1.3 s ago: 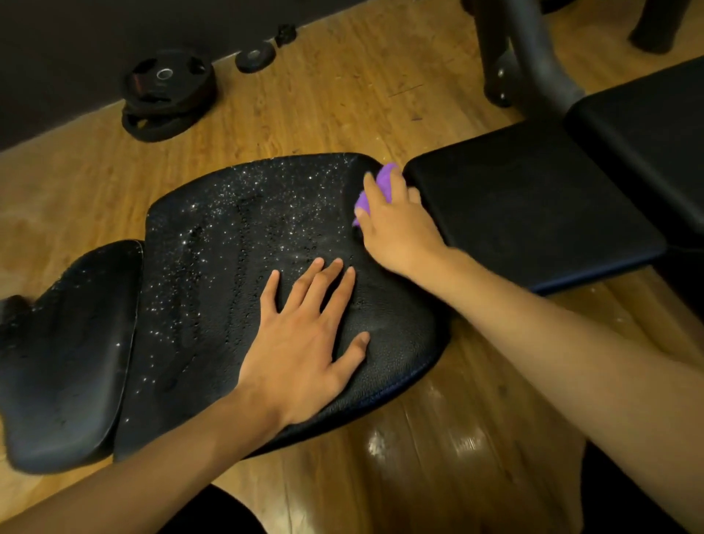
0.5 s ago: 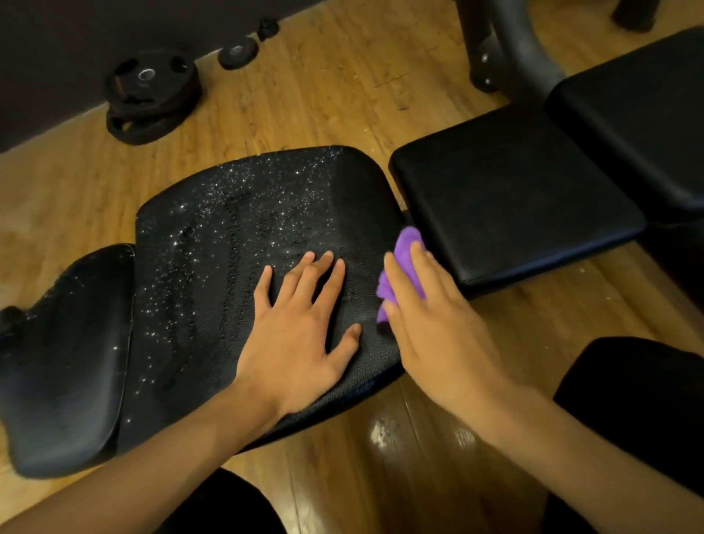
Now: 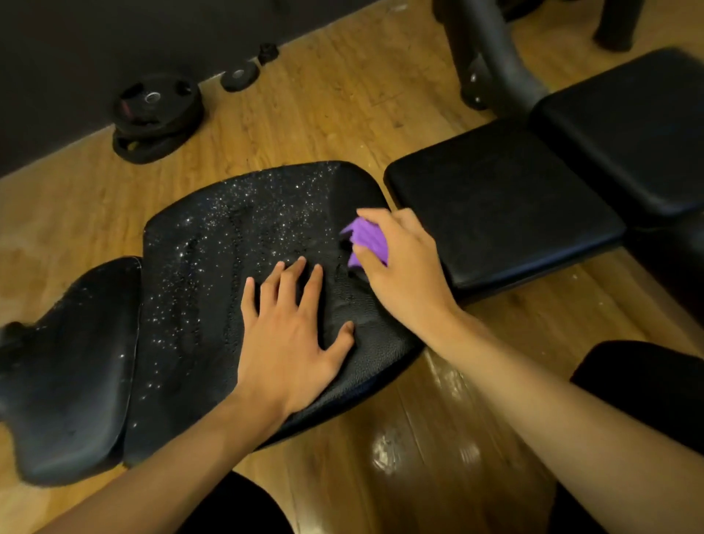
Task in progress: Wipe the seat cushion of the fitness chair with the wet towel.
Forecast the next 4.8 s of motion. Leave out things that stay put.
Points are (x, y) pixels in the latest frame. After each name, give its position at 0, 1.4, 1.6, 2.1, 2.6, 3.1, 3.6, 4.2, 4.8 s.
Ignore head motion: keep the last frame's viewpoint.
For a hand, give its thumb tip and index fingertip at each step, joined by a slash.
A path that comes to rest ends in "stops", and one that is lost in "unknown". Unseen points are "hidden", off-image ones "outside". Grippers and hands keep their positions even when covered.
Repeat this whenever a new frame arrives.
purple towel: (368, 241) (338, 151) (358, 220) (361, 249) (372, 227) (367, 214) (364, 189) (351, 176) (378, 277)
left hand: (349, 320)/(316, 271) (352, 309)/(320, 262) (348, 319)/(318, 273) (350, 318)/(319, 272) (350, 317)/(320, 272) (351, 315)/(320, 270) (351, 309)/(322, 263) (351, 306)/(323, 262) (340, 307)/(319, 265)
right hand: (362, 245)/(359, 211) (316, 177)/(318, 139) (338, 251)/(344, 205) (356, 273)/(368, 224) (376, 261)/(379, 212) (368, 242)/(374, 186) (355, 215)/(373, 167) (345, 199)/(359, 164) (364, 308)/(370, 266)

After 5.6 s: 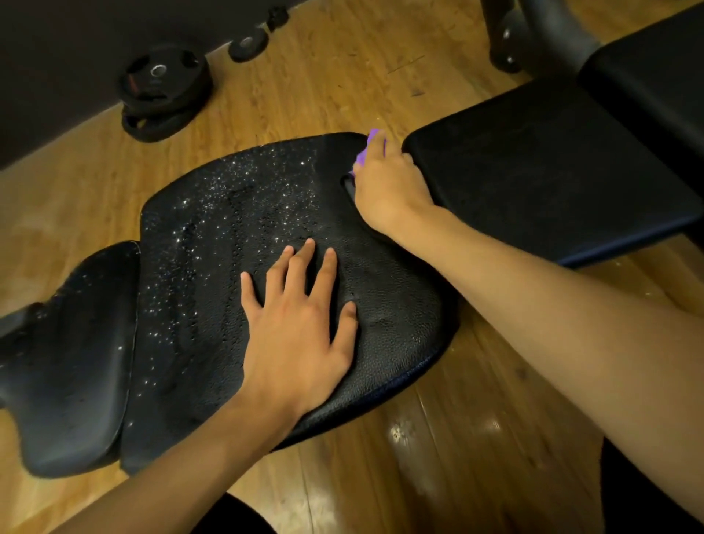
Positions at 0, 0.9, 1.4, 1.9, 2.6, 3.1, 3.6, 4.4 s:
purple towel: (368, 152) (349, 159) (361, 173) (350, 147) (394, 239) (376, 233) (377, 205) (343, 148)
right hand: (359, 171)/(389, 128) (340, 180)/(354, 138) (337, 194)/(366, 150) (339, 166)/(359, 130) (371, 268)/(406, 213) (360, 269)/(382, 222) (368, 237)/(390, 190) (338, 169)/(352, 132)

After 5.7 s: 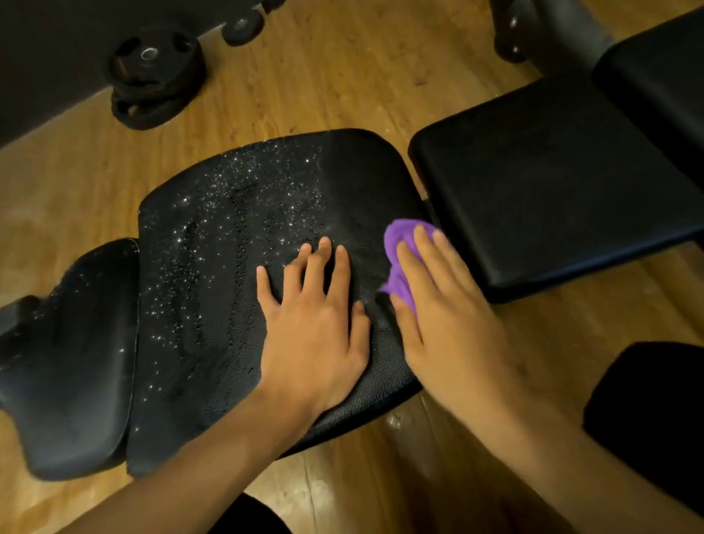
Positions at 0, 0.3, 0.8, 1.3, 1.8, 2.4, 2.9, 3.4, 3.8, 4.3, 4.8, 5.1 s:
purple towel: (407, 259) (365, 149) (364, 138) (373, 185) (373, 228) (344, 217) (307, 164) (322, 136) (331, 231) (350, 293) (355, 264) (343, 155)
left hand: (357, 303)/(338, 253) (360, 298)/(339, 249) (364, 300)/(342, 254) (335, 319)/(324, 273) (232, 364)/(232, 298) (239, 363)/(231, 295) (231, 356)/(226, 290) (233, 353)/(229, 288) (231, 352)/(227, 289) (233, 355)/(230, 292) (236, 352)/(231, 292) (236, 351)/(231, 289)
right hand: (397, 298)/(406, 246) (351, 176)/(366, 134) (357, 159)/(368, 121) (339, 210)/(378, 156) (347, 266)/(360, 220) (319, 250)/(327, 206) (272, 191)/(290, 153) (288, 152)/(304, 124) (306, 258)/(311, 217) (324, 327)/(327, 279) (313, 299)/(331, 240) (310, 179)/(322, 145)

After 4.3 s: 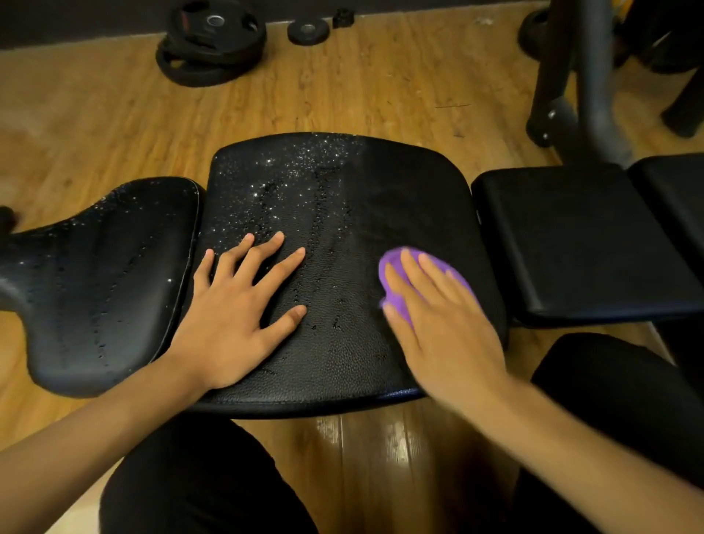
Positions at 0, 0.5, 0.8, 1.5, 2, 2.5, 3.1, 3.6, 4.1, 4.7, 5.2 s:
purple towel: (416, 281) (429, 257) (424, 166) (385, 227) (369, 231) (370, 177) (361, 143) (334, 140) (336, 169) (349, 178) (356, 225)
left hand: (301, 305)/(303, 250) (304, 303)/(304, 250) (302, 302)/(303, 248) (303, 304)/(304, 251) (191, 273)/(189, 239) (174, 273)/(174, 239) stops
right hand: (390, 303)/(392, 265) (392, 275)/(405, 233) (391, 176)/(404, 153) (353, 241)/(364, 214) (345, 249)/(358, 208) (354, 183)/(367, 155) (341, 145)/(354, 119) (322, 147)/(330, 118) (323, 180)/(326, 147) (335, 187)/(341, 155) (343, 235)/(344, 202)

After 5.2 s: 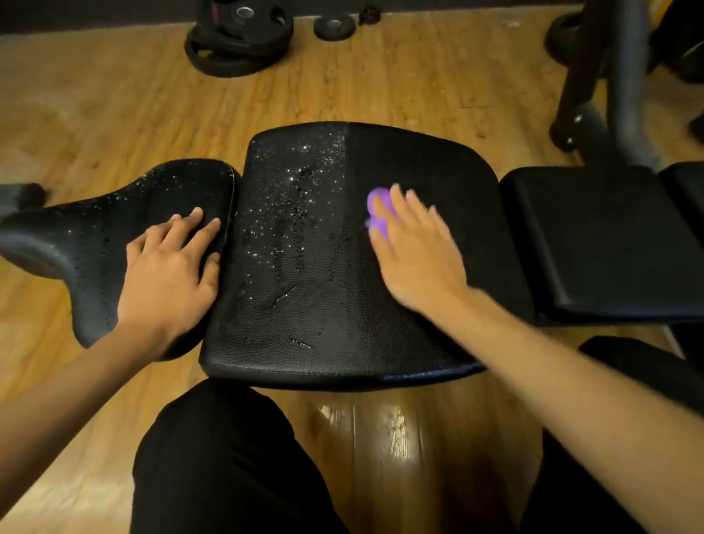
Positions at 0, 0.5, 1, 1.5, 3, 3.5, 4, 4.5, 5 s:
purple towel: (388, 215) (413, 224) (409, 259) (431, 283) (370, 279) (368, 171) (360, 130) (335, 133) (323, 180)
left hand: (215, 255)/(211, 224) (214, 254)/(210, 223) (216, 254)/(212, 221) (215, 254)/(212, 222) (215, 261)/(208, 225) (213, 265)/(206, 226) (212, 260)/(192, 216) stops
right hand: (376, 224)/(377, 192) (405, 234)/(407, 203) (400, 275)/(398, 236) (375, 311)/(409, 251) (341, 293)/(335, 256) (349, 173)/(353, 149) (337, 122)/(339, 108) (321, 142)/(321, 118) (306, 191)/(305, 161)

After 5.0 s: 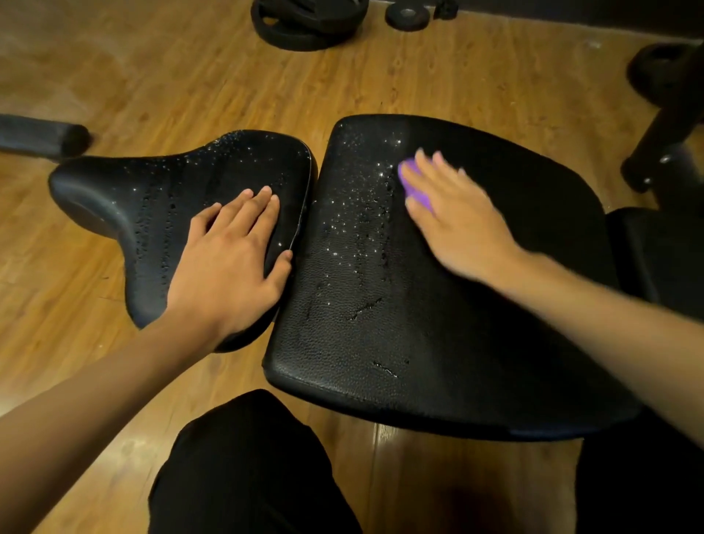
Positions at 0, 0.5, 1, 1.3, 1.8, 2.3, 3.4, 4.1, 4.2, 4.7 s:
purple towel: (422, 185) (415, 230) (408, 283) (413, 202) (398, 243) (381, 348) (435, 145) (384, 229) (385, 160) (383, 123)
left hand: (288, 249)/(271, 198) (291, 251)/(272, 201) (289, 252)/(271, 201) (291, 251)/(272, 201) (285, 254)/(265, 203) (288, 254)/(269, 202) (284, 267)/(274, 212) (280, 268)/(269, 214) stops
right hand: (405, 194)/(403, 160) (406, 245)/(397, 207) (398, 302)/(384, 255) (389, 210)/(389, 174) (371, 251)/(371, 214) (338, 365)/(340, 312) (411, 152)/(419, 123) (372, 252)/(368, 209) (377, 167)/(375, 136) (365, 125)/(371, 103)

